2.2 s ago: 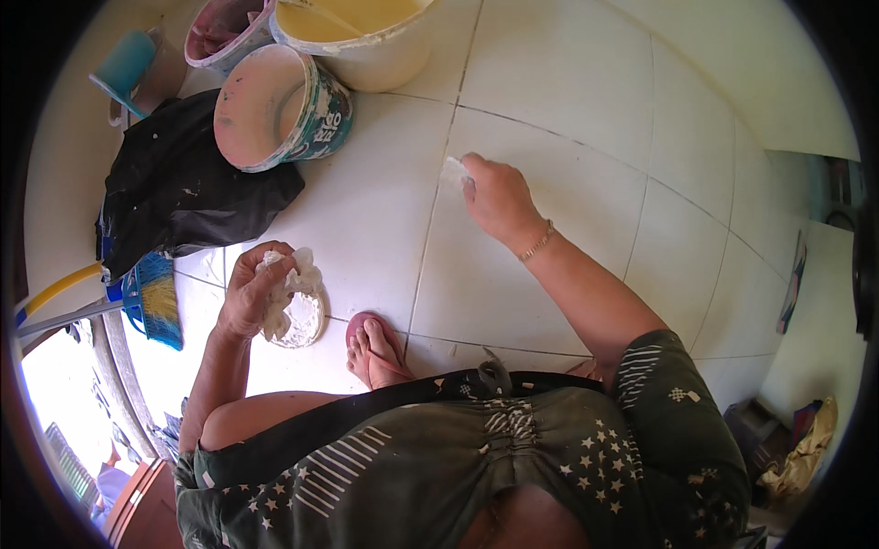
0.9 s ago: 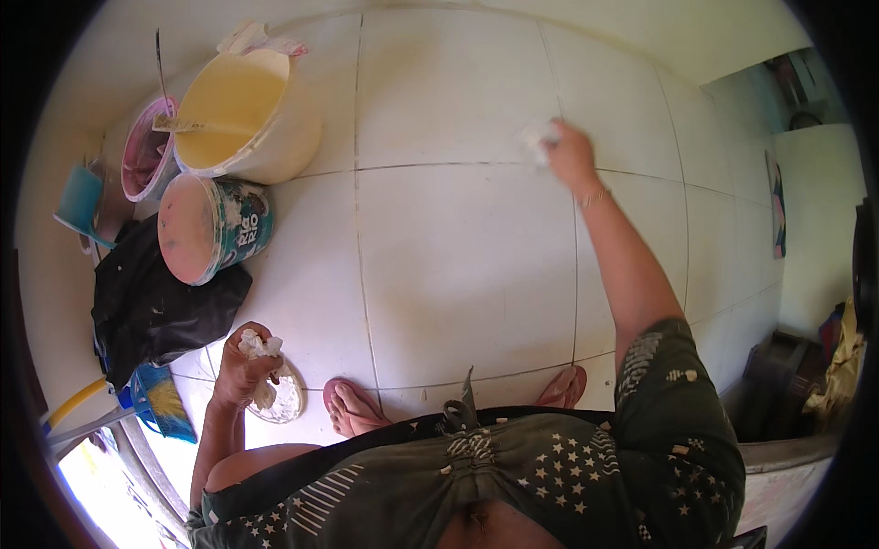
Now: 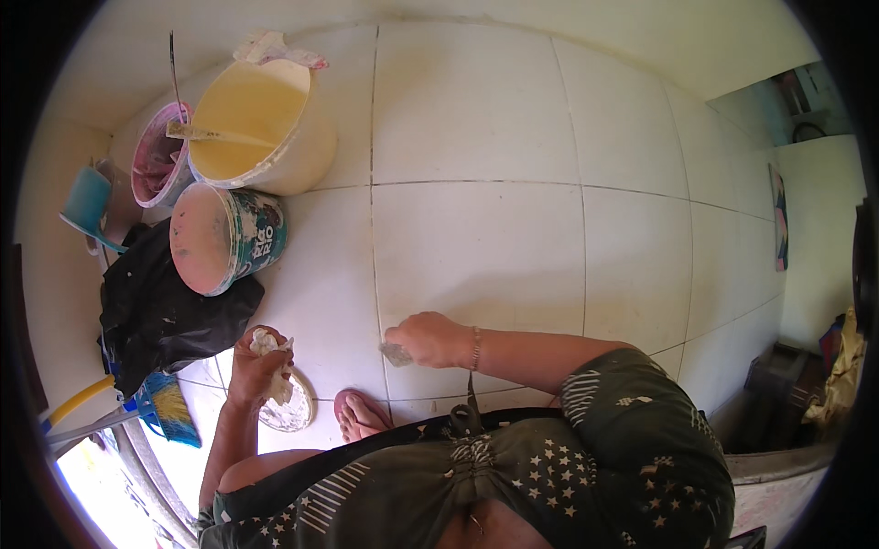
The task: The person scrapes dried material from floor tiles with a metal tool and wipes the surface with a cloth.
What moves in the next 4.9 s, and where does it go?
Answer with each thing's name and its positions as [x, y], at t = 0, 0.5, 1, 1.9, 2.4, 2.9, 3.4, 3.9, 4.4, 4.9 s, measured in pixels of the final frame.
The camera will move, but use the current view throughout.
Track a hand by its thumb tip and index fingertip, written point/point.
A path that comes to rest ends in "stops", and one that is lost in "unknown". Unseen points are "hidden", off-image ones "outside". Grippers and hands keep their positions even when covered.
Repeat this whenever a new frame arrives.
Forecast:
flat metal scraper: [396, 353] [486, 317] [547, 345] [509, 209] [413, 243] [458, 229] [514, 312] [662, 473] [756, 462] [715, 538]
crumpled white cloth: [273, 361] [282, 360] [294, 355] [296, 351] [298, 345] [293, 360] [322, 430] [272, 525] hidden hidden
left hand: [287, 356]/[281, 345] [299, 358]/[293, 349] [311, 354]/[305, 344] [315, 352]/[309, 341] [318, 345]/[312, 334] [313, 360]/[307, 349] [342, 430]/[334, 421] [283, 516]/[276, 497] outside outside
right hand: [405, 331]/[404, 326] [513, 295]/[502, 285] [563, 328]/[560, 325] [509, 220]/[505, 212] [414, 236]/[415, 229] [483, 246]/[477, 239] [530, 323]/[530, 316] [670, 466]/[670, 466] [763, 462]/[757, 461] [724, 537]/[720, 536]

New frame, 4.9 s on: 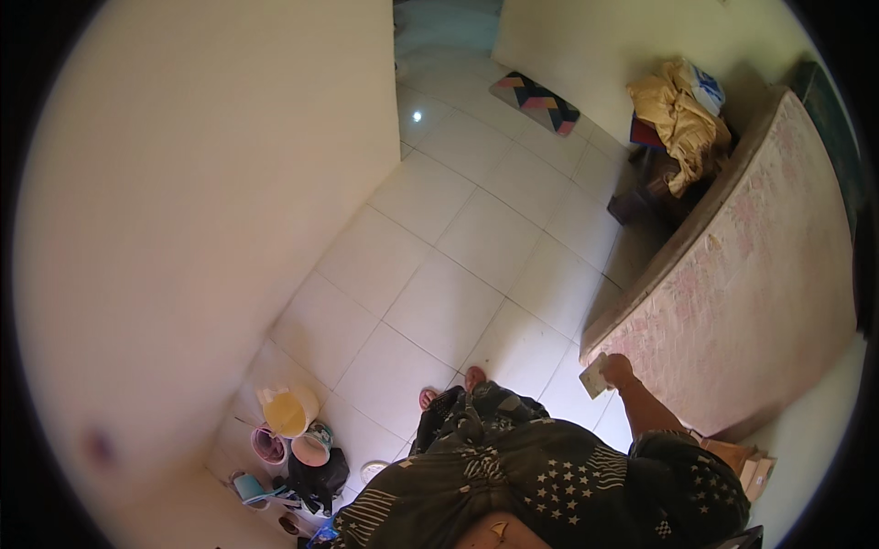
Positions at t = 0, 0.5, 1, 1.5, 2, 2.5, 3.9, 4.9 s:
flat metal scraper: [595, 375] [581, 323] [603, 243] [629, 238] [617, 210] [600, 128] [489, 24] [561, 51]
crumpled white cloth: hidden hidden hidden [386, 274] [447, 157] hidden [437, 25] [537, 50]
left hand: [383, 466]/[379, 466] [379, 431]/[375, 435] [410, 400]/[403, 410] [395, 258]/[383, 268] [462, 146]/[450, 155] [427, 183]/[415, 193] [436, 18]/[438, 25] [551, 48]/[550, 54]
right hand: [601, 370]/[605, 368] [587, 319]/[590, 317] [608, 242]/[607, 244] [627, 231]/[628, 230] [624, 204]/[625, 204] [605, 126]/[607, 128] [494, 25]/[493, 28] [555, 47]/[553, 52]

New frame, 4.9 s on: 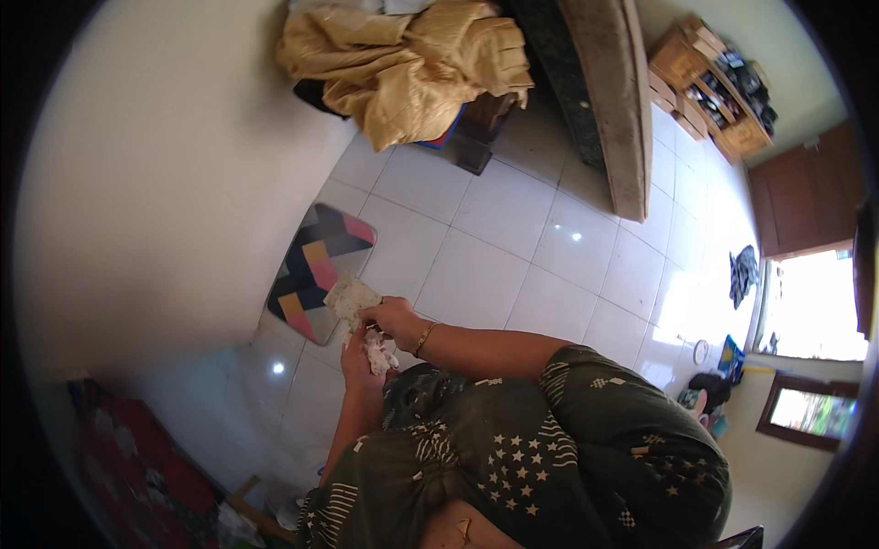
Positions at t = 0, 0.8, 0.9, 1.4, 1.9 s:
flat metal scraper: [353, 299] [327, 241] [347, 244] [523, 267] [543, 221]
crumpled white cloth: [379, 351] [328, 275] [347, 275] [496, 282] [515, 238]
left hand: [360, 324]/[366, 319] [326, 264]/[333, 263] [343, 268]/[353, 267] [507, 278]/[506, 280] [540, 229]/[531, 223]
right hand: [358, 316]/[366, 317] [337, 301]/[336, 295] [353, 303]/[352, 301] [524, 310]/[523, 310] [633, 387]/[630, 385]

